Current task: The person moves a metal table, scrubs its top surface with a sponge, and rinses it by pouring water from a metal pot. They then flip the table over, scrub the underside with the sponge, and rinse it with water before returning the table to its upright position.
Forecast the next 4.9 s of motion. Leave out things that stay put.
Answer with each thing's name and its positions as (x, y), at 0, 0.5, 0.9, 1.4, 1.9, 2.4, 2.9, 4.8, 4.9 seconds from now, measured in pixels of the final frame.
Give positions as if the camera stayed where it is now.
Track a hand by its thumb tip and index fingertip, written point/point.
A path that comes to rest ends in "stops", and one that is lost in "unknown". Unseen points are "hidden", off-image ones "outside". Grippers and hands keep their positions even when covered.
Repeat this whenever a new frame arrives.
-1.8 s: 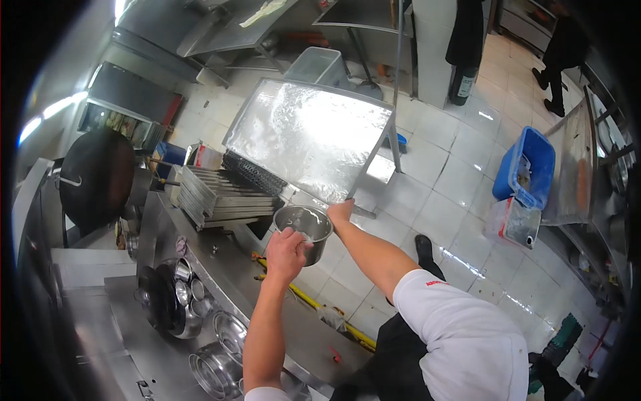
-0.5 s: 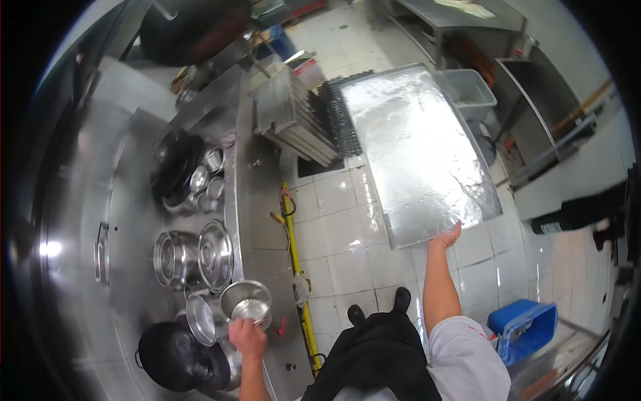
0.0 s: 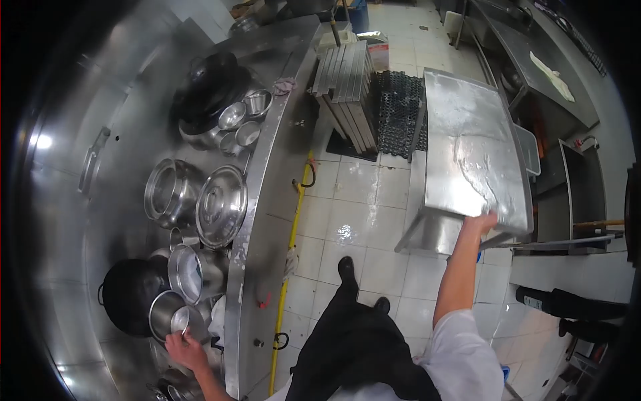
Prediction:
stainless steel table: (473, 150) (474, 98) (471, 102) (463, 141) (461, 176) (455, 169) (458, 165) (461, 171) (464, 169)
small steel pot: (176, 317) (202, 201) (182, 193) (158, 181) (167, 185) (161, 158) (363, 148) (165, 178) (157, 180)
left hand: (187, 327)/(184, 332) (207, 223)/(202, 225) (190, 211)/(186, 216) (160, 192)/(157, 194) (172, 191)/(170, 191) (157, 170)/(157, 170) (350, 154)/(352, 155) (171, 180)/(166, 183) (159, 188)/(153, 189)
right hand: (493, 205)/(487, 200) (496, 95)/(498, 113) (498, 94)/(494, 97) (491, 219)/(488, 218) (462, 257)/(457, 255) (435, 208)/(455, 210) (422, 149)/(427, 129) (454, 195)/(469, 189) (436, 208)/(443, 199)

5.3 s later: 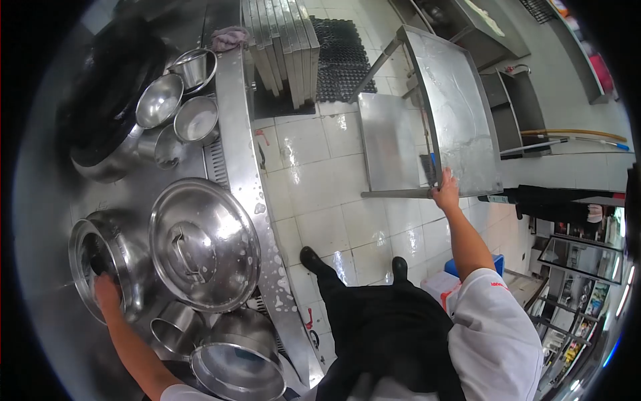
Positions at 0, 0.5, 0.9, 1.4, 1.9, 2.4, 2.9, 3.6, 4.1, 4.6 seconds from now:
stainless steel table: (451, 112) (454, 116) (476, 125) (478, 124) (464, 125) (467, 120) (470, 119) (473, 118) (467, 113) (467, 113)
small steel pot: (98, 261) (89, 268) (231, 233) (477, 171) (472, 142) (104, 284) (105, 270) stops
left hand: (111, 280)/(109, 280) (88, 280)/(86, 281) (228, 285)/(232, 287) (484, 188)/(487, 188) (490, 172)/(487, 172) (115, 293)/(115, 295) (139, 205)/(118, 201) (479, 119)/(474, 107) (469, 124)/(467, 107) (471, 124)/(474, 108)
right hand: (436, 186)/(442, 163) (437, 171)/(444, 159) (443, 159)/(439, 146) (449, 162)/(448, 145) (464, 151)/(476, 141) (442, 188)/(442, 174) (442, 188)/(442, 172) (482, 150)/(485, 138) (471, 119)/(465, 109) (465, 113)/(457, 108)

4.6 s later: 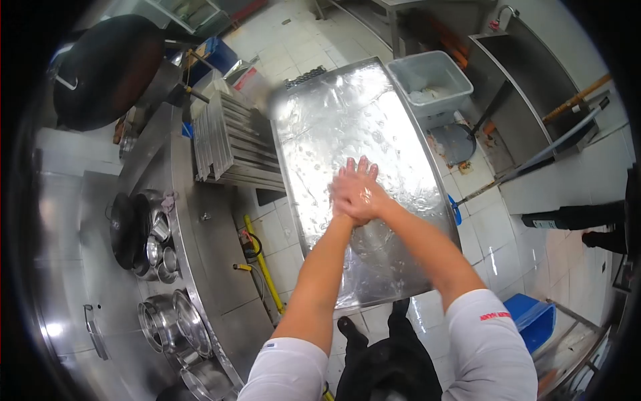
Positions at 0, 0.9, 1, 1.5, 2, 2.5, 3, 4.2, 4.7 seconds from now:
stainless steel table: (363, 178) (398, 195) (400, 193) (397, 185) (389, 176) (389, 172) (371, 185) (346, 109) (307, 59)
left hand: (378, 189)/(376, 161) (421, 139)/(415, 128) (429, 114)/(429, 112) (386, 110)/(381, 101) (429, 92)/(419, 92) (354, 94)/(341, 93) (385, 205)/(390, 185) (265, 212)/(280, 199) (225, 99)/(239, 104)
right hand: (338, 192)/(334, 185) (446, 228)/(445, 222) (447, 222)/(446, 222) (442, 216)/(443, 220) (441, 214)/(442, 217) (442, 213)/(442, 217) (444, 210)/(445, 209) (462, 123)/(454, 115) (381, 17)/(385, 16)

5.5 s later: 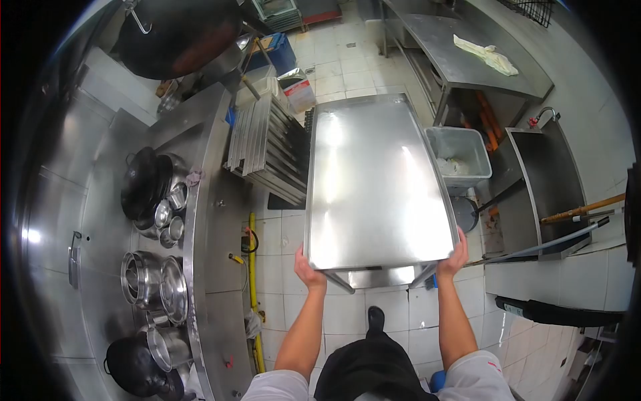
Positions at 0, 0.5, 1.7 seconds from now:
stainless steel table: (379, 182) (379, 211) (368, 151)
left hand: (300, 255)/(305, 242) (311, 292)/(315, 283) (295, 182)/(297, 172)
right hand: (458, 240)/(457, 226) (455, 285)/(451, 272) (453, 159)/(450, 158)

